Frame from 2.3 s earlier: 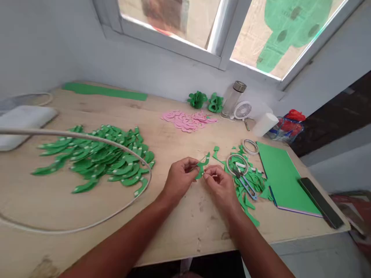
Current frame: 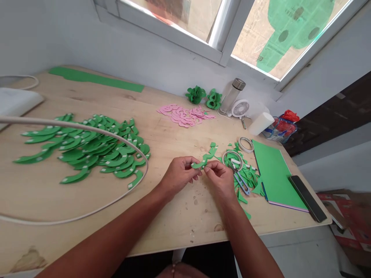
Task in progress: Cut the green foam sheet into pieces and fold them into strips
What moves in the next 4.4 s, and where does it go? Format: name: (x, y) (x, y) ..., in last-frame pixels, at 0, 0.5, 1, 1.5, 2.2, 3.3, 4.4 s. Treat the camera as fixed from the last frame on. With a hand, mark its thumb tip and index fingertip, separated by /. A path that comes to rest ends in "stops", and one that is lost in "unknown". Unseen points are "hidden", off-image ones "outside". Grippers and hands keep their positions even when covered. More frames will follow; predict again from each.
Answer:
small curved green cutout: (202, 163) (203, 163) (204, 164) (203, 164) (203, 160) (211, 164) (179, 151)
left hand: (205, 169)/(202, 169) (205, 170)/(203, 170) (204, 172)/(204, 173) (203, 171)/(202, 171) (206, 167)/(202, 171) (207, 170)/(203, 174) (182, 155)/(178, 159)
right hand: (205, 168)/(205, 171) (205, 170)/(205, 173) (206, 170)/(206, 173) (205, 169)/(204, 173) (206, 166)/(205, 170) (216, 160)/(215, 158) (217, 160)/(211, 161)

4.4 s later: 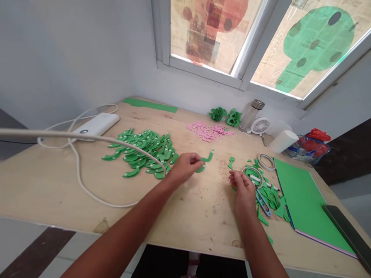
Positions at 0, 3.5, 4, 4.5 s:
left hand: (206, 164)/(202, 168) (234, 174)/(236, 176) (232, 172)/(235, 174) (232, 170)/(234, 172)

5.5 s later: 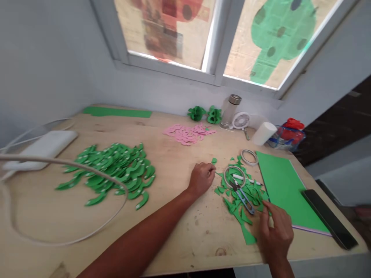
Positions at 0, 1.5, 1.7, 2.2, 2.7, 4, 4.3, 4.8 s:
left hand: (215, 171)/(213, 169) (101, 158)/(94, 152) (114, 161)/(107, 158) (150, 192)/(151, 177) (162, 203)/(165, 191) (159, 203)/(163, 196) (159, 204)/(164, 197) (164, 202)/(169, 192)
right hand: (263, 210)/(261, 204) (267, 209)/(264, 202) (267, 208)/(263, 202) (268, 209)/(263, 202) (269, 209)/(263, 202) (253, 181)/(254, 178) (276, 206)/(278, 197) (280, 214)/(278, 209)

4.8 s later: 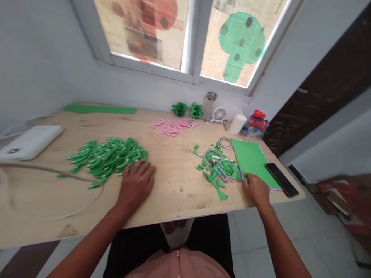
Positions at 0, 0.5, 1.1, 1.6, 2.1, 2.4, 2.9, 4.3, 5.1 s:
large green foam sheet: (253, 162) (253, 162) (252, 159) (254, 159) (256, 159) (256, 159) (261, 155) (162, 198) (170, 194)
left hand: (153, 175)/(156, 169) (142, 172)/(147, 166) (147, 162)/(152, 157) (204, 153)/(208, 153) (245, 161)/(245, 156) (247, 165)/(247, 159) (254, 155)/(255, 150) (123, 235)/(138, 223) (128, 175)/(131, 169)
right hand: (246, 179)/(246, 177) (227, 167)/(227, 165) (249, 177)/(247, 181) (251, 176)/(249, 181) (252, 174)/(252, 180) (253, 174)/(252, 179) (248, 182)/(253, 172) (191, 230)/(175, 230) (198, 228)/(188, 222)

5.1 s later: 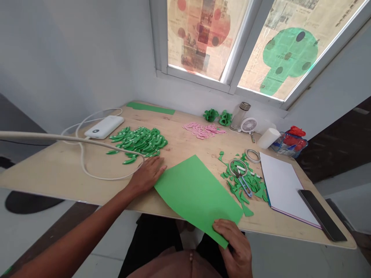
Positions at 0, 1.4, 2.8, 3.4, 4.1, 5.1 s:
left hand: (165, 168)/(166, 163) (152, 181)/(150, 165) (159, 185)/(161, 183) (169, 198)/(174, 186) stops
right hand: (222, 238)/(214, 228) (227, 213)/(224, 214) (187, 213)/(180, 198) stops

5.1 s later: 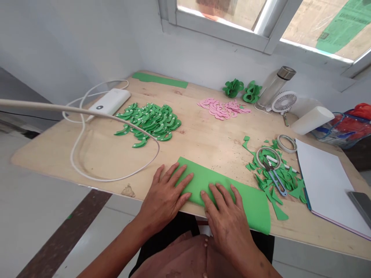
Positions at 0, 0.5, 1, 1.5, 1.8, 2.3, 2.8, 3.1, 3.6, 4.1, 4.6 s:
large green foam sheet: (223, 195) (222, 195) (220, 193) (223, 194) (223, 193) (224, 193) (220, 191) (220, 192) (218, 192) (200, 188) (199, 190)
left hand: (188, 192)/(194, 178) (193, 204)/(194, 179) (194, 217)/(193, 178) (192, 216)/(193, 178) (191, 218)/(193, 177) (190, 217)/(193, 177) (193, 228)/(200, 200) (172, 214)/(178, 189) (188, 225)/(195, 195) (182, 222)/(190, 195) (212, 222)/(220, 196)
right hand: (207, 209)/(201, 193) (206, 211)/(201, 194) (204, 222)/(203, 196) (184, 226)/(184, 198) (198, 227)/(195, 204) (201, 233)/(197, 207) (199, 230)/(195, 207) (199, 230)/(195, 207) (195, 230)/(194, 205) (203, 231)/(202, 208) (222, 228)/(220, 207)

